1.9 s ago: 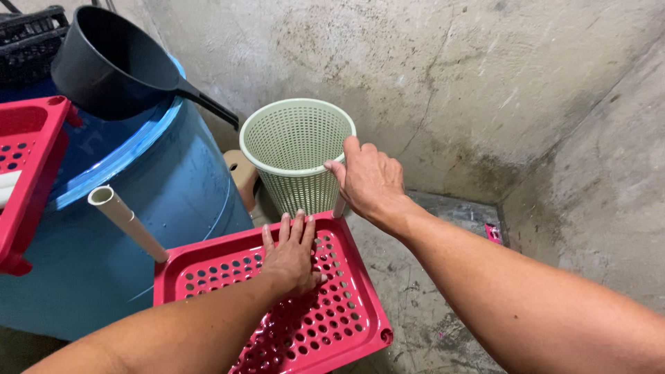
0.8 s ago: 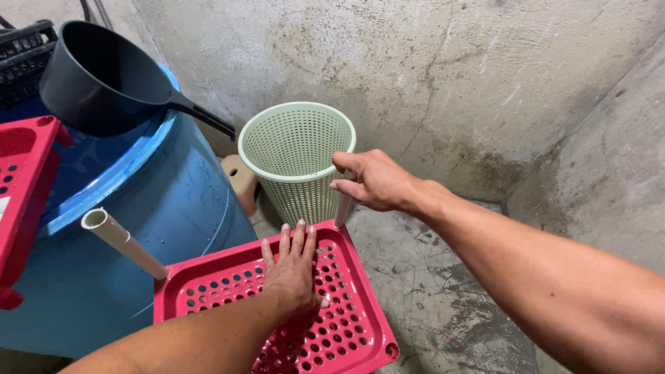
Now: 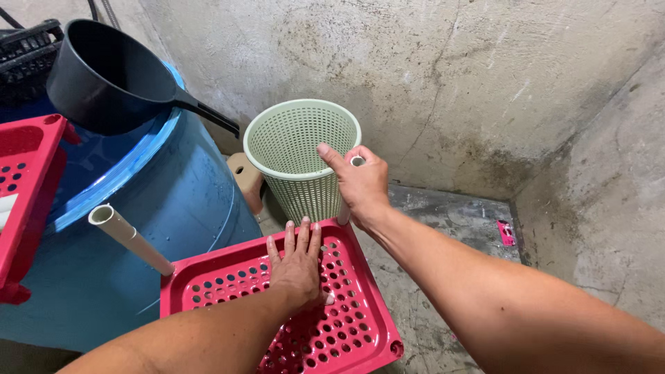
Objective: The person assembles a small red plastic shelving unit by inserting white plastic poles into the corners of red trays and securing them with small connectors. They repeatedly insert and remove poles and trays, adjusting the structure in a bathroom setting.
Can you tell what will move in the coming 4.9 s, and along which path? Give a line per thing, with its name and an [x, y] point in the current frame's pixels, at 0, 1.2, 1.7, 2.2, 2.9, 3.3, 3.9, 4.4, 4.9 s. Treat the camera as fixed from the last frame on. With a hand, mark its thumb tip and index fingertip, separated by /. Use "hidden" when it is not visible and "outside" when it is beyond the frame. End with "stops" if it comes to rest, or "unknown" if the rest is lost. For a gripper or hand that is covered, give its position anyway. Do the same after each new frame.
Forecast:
white plastic pole: [349, 191] [345, 199] [312, 210] [270, 202] outside outside outside outside outside
left hand: [330, 302]/[314, 224] [336, 234]/[297, 186] [280, 226]/[283, 184] [232, 227]/[229, 168] outside outside outside outside outside
right hand: [325, 150]/[342, 170] [376, 125]/[350, 138] [362, 212]/[342, 165] [328, 203]/[302, 151] [20, 252]/outside outside outside outside outside

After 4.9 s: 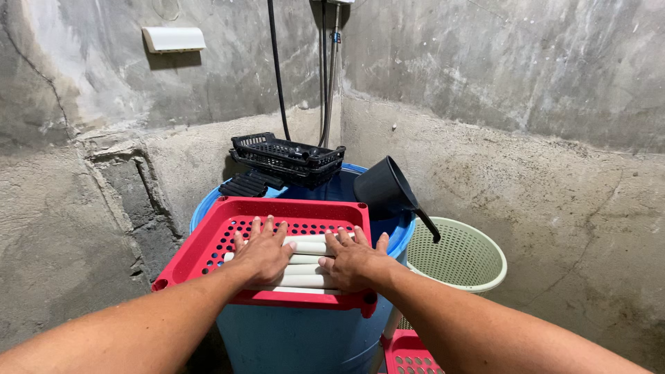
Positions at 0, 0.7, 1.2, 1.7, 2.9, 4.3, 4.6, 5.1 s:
white plastic pole: [394, 317] [394, 317] [394, 317] [394, 317] [394, 317] [394, 317] [399, 294] [393, 295]
left hand: [292, 243]/[281, 222] [289, 244]/[271, 225] [289, 244]/[273, 230] [350, 237]/[335, 210] [411, 298]/[408, 259] [415, 323]/[425, 294] [398, 316]/[395, 291] [387, 306]/[381, 292]
right hand: [320, 261]/[328, 234] [318, 261]/[332, 235] [315, 262]/[333, 236] [364, 229]/[370, 229] [403, 299]/[406, 273] outside/[435, 349] outside/[432, 356] outside/[431, 357]

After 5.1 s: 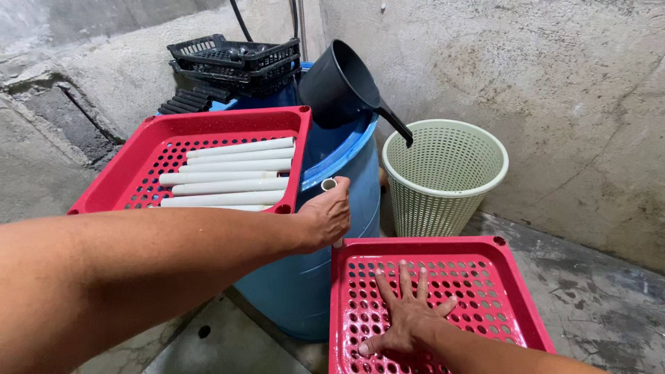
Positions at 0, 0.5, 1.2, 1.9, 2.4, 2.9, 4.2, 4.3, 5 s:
white plastic pole: [332, 213] [329, 217] [332, 217] [355, 227] [410, 185] [376, 178] [222, 183] [221, 183] [222, 193]
left hand: [328, 224]/[323, 210] [327, 219]/[330, 216] [331, 232]/[339, 220] [346, 234]/[345, 229] [400, 214]/[386, 207] [394, 179]/[413, 187] [199, 189]/[210, 185] [202, 183]/[213, 178] [210, 185]/[195, 155]
right hand: [361, 358]/[379, 270] [365, 362]/[381, 272] [364, 363]/[381, 273] [372, 348]/[391, 262] [444, 198]/[437, 181] [414, 221]/[396, 178] [243, 183]/[239, 180] [247, 180]/[241, 178] [239, 185]/[247, 176]

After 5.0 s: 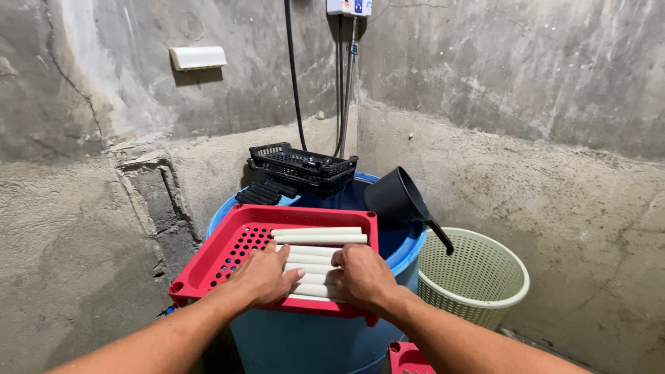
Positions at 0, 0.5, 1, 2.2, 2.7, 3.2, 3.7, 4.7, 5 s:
red perforated plastic tray: [412, 360] [412, 360] [412, 360] [412, 360] [412, 360] outside outside outside outside
left hand: [304, 270]/[288, 242] [356, 270]/[343, 235] [441, 340]/[431, 298] outside outside outside outside outside outside
right hand: [332, 273]/[336, 266] [363, 269]/[375, 225] [475, 324]/[497, 268] outside outside outside outside outside outside

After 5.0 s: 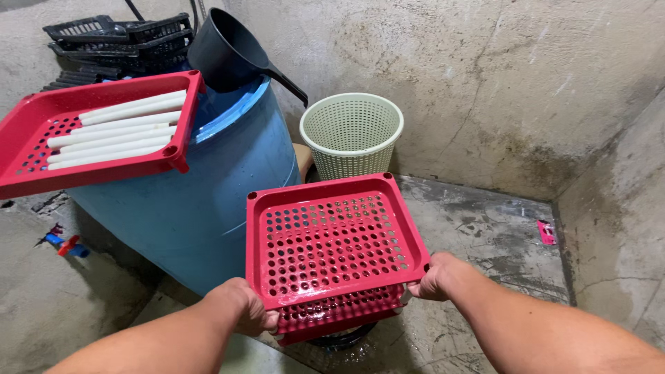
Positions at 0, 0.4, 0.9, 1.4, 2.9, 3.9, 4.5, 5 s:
white plastic pole: hidden hidden hidden hidden [229, 346] [230, 331] [220, 339] outside
left hand: [253, 290]/[263, 293] [256, 296]/[263, 298] [265, 308]/[266, 305] [255, 291]/[265, 295] [254, 320]/[257, 299] [250, 315]/[250, 300] [247, 317]/[224, 289] [283, 315]/[242, 255]
right hand: [424, 265]/[419, 261] [426, 269]/[422, 265] [423, 276]/[419, 272] [428, 249]/[405, 265] [271, 306]/[266, 300] [279, 302]/[266, 296] [277, 300]/[269, 292] [288, 312]/[291, 248]

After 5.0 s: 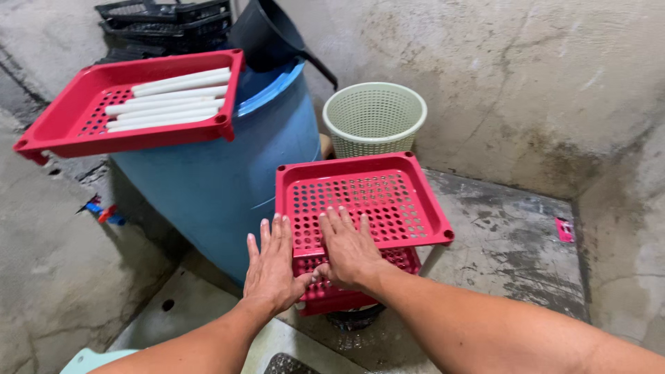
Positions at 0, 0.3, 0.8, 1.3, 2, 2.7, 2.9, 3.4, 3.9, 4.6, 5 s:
left hand: [319, 274]/[282, 217] [370, 255]/[354, 193] [438, 250]/[451, 207] [438, 250]/[452, 219] [439, 247]/[443, 236] [446, 245]/[452, 238] [444, 244]/[446, 235] [454, 243]/[460, 196] [433, 218]/[416, 168] [411, 161]/[388, 136] [421, 146]/[392, 135]
right hand: [322, 272]/[326, 214] [375, 253]/[386, 200] [448, 251]/[465, 208] [442, 242]/[449, 221] [432, 254]/[434, 247] [433, 254]/[437, 258] [433, 251]/[432, 251] [432, 261]/[474, 215] [452, 241]/[483, 175] [454, 212]/[427, 156] [416, 176]/[416, 137]

